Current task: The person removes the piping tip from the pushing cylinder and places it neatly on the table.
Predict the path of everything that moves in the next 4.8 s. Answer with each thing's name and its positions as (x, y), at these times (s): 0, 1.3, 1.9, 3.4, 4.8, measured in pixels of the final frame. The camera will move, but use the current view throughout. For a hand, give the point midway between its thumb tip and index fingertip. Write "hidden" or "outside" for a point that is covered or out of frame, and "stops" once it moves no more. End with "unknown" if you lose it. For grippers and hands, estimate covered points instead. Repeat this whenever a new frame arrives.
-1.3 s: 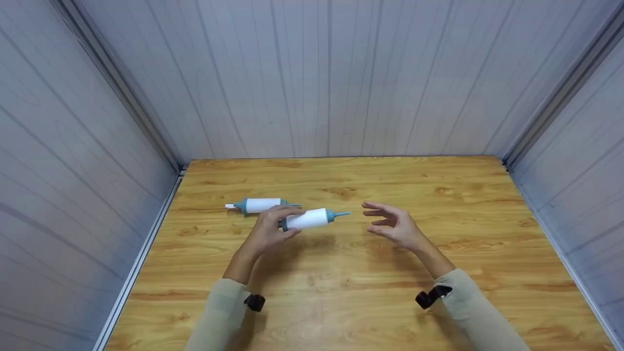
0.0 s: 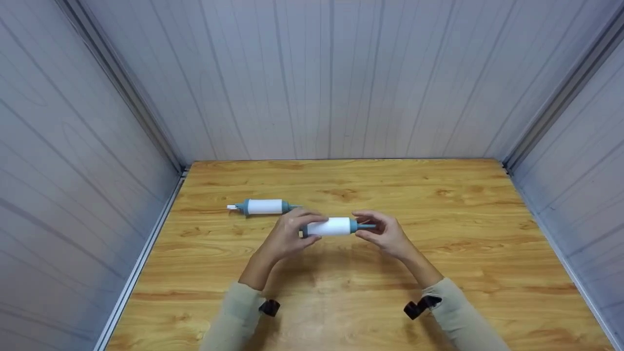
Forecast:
white piping cylinder with teal plunger end: (329, 227) (332, 235) stops
teal piping tip with screw collar: (359, 226) (364, 234) stops
left hand: (321, 227) (324, 237) stops
right hand: (352, 222) (354, 231) stops

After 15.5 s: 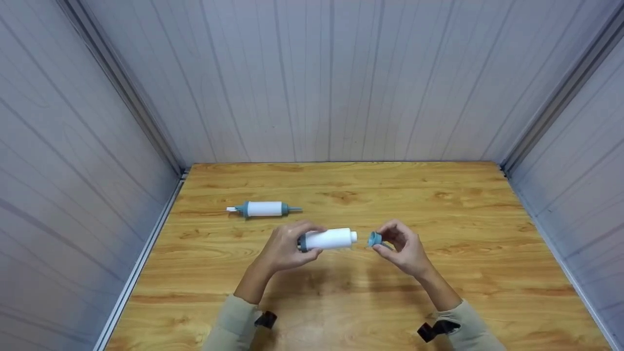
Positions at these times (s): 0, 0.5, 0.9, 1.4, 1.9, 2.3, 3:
white piping cylinder with teal plunger end: (329, 239) (329, 231) (322, 228) (311, 229) (301, 230) (295, 232) (294, 233)
left hand: (321, 238) (320, 230) (315, 227) (304, 228) (294, 229) (287, 231) (285, 232)

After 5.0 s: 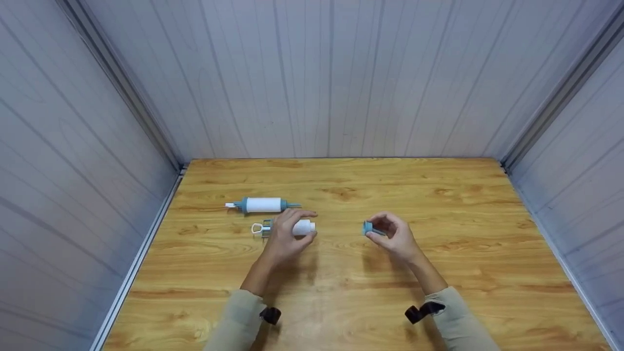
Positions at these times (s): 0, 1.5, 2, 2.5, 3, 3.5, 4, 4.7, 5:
teal piping tip with screw collar: (371, 228) (353, 223) (348, 224) (346, 225) (344, 224) stops
left hand: (313, 222) (337, 220) stops
right hand: (366, 227) (347, 220) (343, 221) (341, 223) (345, 221) (348, 224) stops

